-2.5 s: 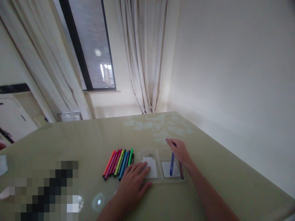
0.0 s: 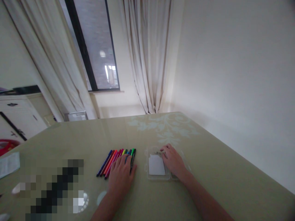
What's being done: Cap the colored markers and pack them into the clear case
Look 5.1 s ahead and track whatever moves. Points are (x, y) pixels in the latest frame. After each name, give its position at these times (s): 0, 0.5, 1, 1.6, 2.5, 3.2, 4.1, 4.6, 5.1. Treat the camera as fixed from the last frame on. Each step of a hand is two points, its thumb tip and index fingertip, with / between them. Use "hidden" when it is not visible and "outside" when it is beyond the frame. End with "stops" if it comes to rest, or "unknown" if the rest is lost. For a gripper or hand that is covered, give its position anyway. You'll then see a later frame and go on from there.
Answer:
clear plastic case: (168, 164) (181, 162) (189, 160) stops
black marker: (133, 160) (133, 160) (142, 165) (142, 170) (142, 181) stops
bright green marker: (132, 154) (132, 154) (132, 154) (132, 154) (132, 158) (142, 162) (140, 178) stops
dark purple marker: (129, 157) (129, 157) (129, 157) (129, 157) (129, 157) (129, 157) (129, 157) (135, 162) (142, 163)
bright green marker cap: hidden hidden hidden hidden (136, 152) (150, 158) (153, 156) stops
dark purple marker cap: hidden hidden hidden hidden hidden hidden hidden (140, 156) (151, 151)
left hand: (133, 163)/(130, 157) (131, 163)/(130, 163) (141, 165)/(143, 167) (142, 170)/(142, 171) (129, 162)/(128, 162) (137, 163)/(137, 165) (139, 167)/(136, 170) (132, 164)/(131, 165) (141, 165)/(142, 164)
right hand: (165, 154)/(160, 152) (177, 152)/(170, 149) (144, 164)/(142, 165) (156, 150)/(155, 152) (166, 152)/(159, 148) (152, 157)/(149, 156) (156, 155)/(154, 156) (149, 160)/(146, 153) (147, 163)/(145, 162)

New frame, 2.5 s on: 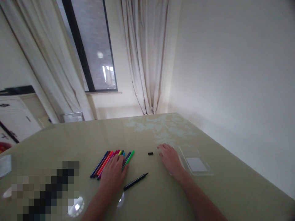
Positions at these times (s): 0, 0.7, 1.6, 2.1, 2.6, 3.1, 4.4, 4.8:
bright green marker: (129, 159) (138, 163) (136, 179) stops
dark purple marker: (127, 158) (127, 158) (127, 158) (132, 163) (139, 164) (132, 168) (133, 176) (133, 176)
light blue marker: (124, 154) (124, 154) (124, 154) (124, 154) (124, 154) (124, 154) (130, 159) (130, 173)
bright green marker cap: (133, 153) (147, 159) (150, 157) stops
dark purple marker cap: hidden hidden hidden (137, 157) (149, 152) (160, 148) (157, 153) (157, 153)
light blue marker cap: hidden hidden hidden hidden hidden hidden (163, 148) (158, 155)
left hand: (126, 163)/(125, 163) (134, 165)/(134, 166) (136, 168)/(133, 171) (129, 166)/(128, 167) (138, 166)/(139, 165) (136, 166)/(135, 170) (130, 162)/(132, 162) (131, 163)/(129, 167)
right hand: (162, 153)/(156, 149) (149, 158)/(146, 157) (153, 156)/(151, 157) (146, 161)/(143, 154) (144, 164)/(142, 163) (161, 148)/(157, 148) (159, 149)/(156, 148) (158, 155)/(154, 156)

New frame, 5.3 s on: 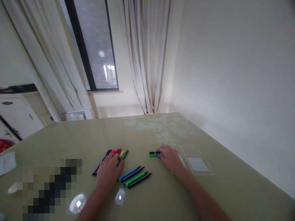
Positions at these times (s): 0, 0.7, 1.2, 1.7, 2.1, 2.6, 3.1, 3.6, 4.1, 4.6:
dark green marker: (124, 156) (141, 163) (132, 166) (129, 177) stops
yellow marker: (121, 155) (121, 155) (121, 155) (120, 156) (125, 157) (142, 161) (130, 166) (135, 172) (131, 172) (131, 172)
magenta marker: (115, 160) (115, 160) (115, 160) (115, 160) (115, 160) (115, 160) (115, 160) (115, 160) (122, 157) (140, 162)
dark green marker cap: (127, 152) (146, 152) (160, 152) (153, 158) stops
yellow marker cap: hidden hidden hidden (122, 153) (129, 153) (146, 161) (158, 155) (157, 157) hidden hidden
magenta marker cap: hidden hidden hidden hidden hidden hidden hidden hidden (126, 152) (145, 161)
left hand: (121, 159)/(120, 162) (139, 165)/(143, 164) (131, 163)/(131, 166) (120, 157)/(119, 159) (124, 158)/(122, 161) (139, 164)/(141, 164) (133, 165)/(132, 169) (135, 167)/(132, 172) (119, 159)/(117, 160) (137, 164)/(140, 164)
right hand: (159, 154)/(156, 153) (144, 164)/(141, 163) (158, 152)/(156, 152) (152, 159)/(151, 160) (153, 157)/(152, 158) (145, 161)/(143, 161) (159, 153)/(158, 155) (157, 156)/(158, 158) (154, 156)/(153, 157) (145, 164)/(143, 161)

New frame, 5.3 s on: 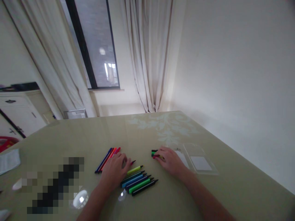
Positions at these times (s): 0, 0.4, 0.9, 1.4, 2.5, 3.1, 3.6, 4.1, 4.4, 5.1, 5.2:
magenta marker: (129, 164) (127, 172) stops
red marker: (118, 150) (118, 155) (142, 160) (126, 154) (125, 171) stops
pink marker: (110, 163) (110, 163) (110, 163) (110, 163) (115, 155) (144, 162) (142, 162) (123, 161) (123, 169) stops
orange marker: (112, 155) (112, 155) (112, 155) (112, 155) (112, 155) (112, 155) (112, 155) (112, 155) (114, 150) (139, 159) (143, 161)
red marker cap: hidden (121, 151) (148, 159) (164, 145) (159, 155) hidden hidden hidden hidden hidden hidden
pink marker cap: hidden hidden hidden hidden (117, 151) (149, 162) (148, 159) (153, 157) stops
left hand: (128, 158)/(126, 163) (117, 156)/(114, 159) (139, 162)/(140, 163) (128, 155)/(128, 157) (115, 154)/(111, 159) (142, 163)/(143, 164) (138, 160)/(137, 166) (124, 158)/(121, 166) (118, 155)/(117, 159) (135, 160)/(136, 161) (140, 163)/(141, 163)
right hand: (156, 156)/(154, 157) (155, 156)/(155, 158) (146, 161)/(144, 158) (162, 147)/(161, 147) (158, 154)/(159, 156) (148, 162)/(146, 161) (151, 157)/(148, 157) (152, 156)/(152, 158) (153, 156)/(154, 157) (146, 160)/(143, 153) (145, 162)/(143, 160)

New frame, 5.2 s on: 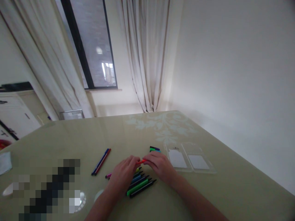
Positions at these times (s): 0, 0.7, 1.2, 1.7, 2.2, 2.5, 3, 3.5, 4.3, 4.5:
orange marker: (139, 162) (115, 163) (108, 171) stops
brown marker: (103, 162) (103, 162) (107, 156) (133, 156) (129, 160) (114, 160) (109, 167) stops
dark blue marker: (100, 162) (100, 162) (100, 162) (100, 162) (100, 162) (100, 162) (102, 158) (139, 161) (112, 162) (100, 171)
orange marker cap: (144, 161) (158, 161) (157, 157) hidden hidden hidden hidden hidden (156, 156) (156, 156)
brown marker cap: hidden hidden hidden (141, 153) (153, 152) (152, 158) stops
dark blue marker cap: hidden hidden hidden (107, 151) (107, 151) (107, 151) (107, 151) (144, 160) (158, 160) (157, 160)
left hand: (138, 164)/(139, 163) (115, 158)/(114, 165) (106, 157)/(103, 160) (129, 159)/(131, 158) (130, 160)/(130, 163) (115, 157)/(114, 161) (103, 157)/(99, 160) (137, 164)/(139, 164) (109, 157)/(106, 162) (121, 154)/(118, 157)
right hand: (143, 162)/(141, 160) (159, 161)/(159, 160) (159, 156)/(158, 157) (147, 159)/(146, 150) (152, 154)/(148, 153) (151, 159)/(149, 159) (152, 157)/(150, 158) (144, 162)/(142, 161) (160, 161)/(160, 161) (159, 159)/(160, 160)

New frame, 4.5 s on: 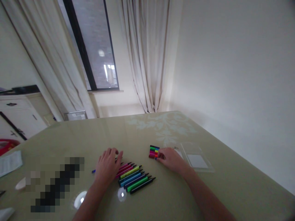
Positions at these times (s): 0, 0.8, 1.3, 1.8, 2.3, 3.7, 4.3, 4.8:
clear plastic case: (186, 157) (187, 158) (178, 156) (177, 156) (179, 155) stops
black marker: (143, 185) (143, 185) (143, 185) (143, 185) (143, 185) (140, 162) (145, 161) (149, 172)
bright green marker: (138, 184) (138, 184) (138, 184) (138, 184) (138, 184) (138, 184) (138, 184) (138, 175)
black marker cap: (153, 146) (153, 146) (153, 146) (153, 146) (153, 146) (155, 151) (153, 159) (157, 168)
left hand: (122, 153)/(120, 156) (152, 173)/(144, 154) (153, 167)/(144, 148) (143, 159)/(141, 156) (141, 160)/(138, 165) (144, 161)/(146, 159) (146, 163)/(149, 160) (150, 174)/(151, 174)
right hand: (159, 158)/(160, 159) (165, 147)/(166, 150) (158, 149)/(155, 148) (157, 151)/(154, 149) (160, 149)/(161, 152) (156, 152)/(153, 150) (151, 159)/(148, 157) (155, 150)/(152, 150)

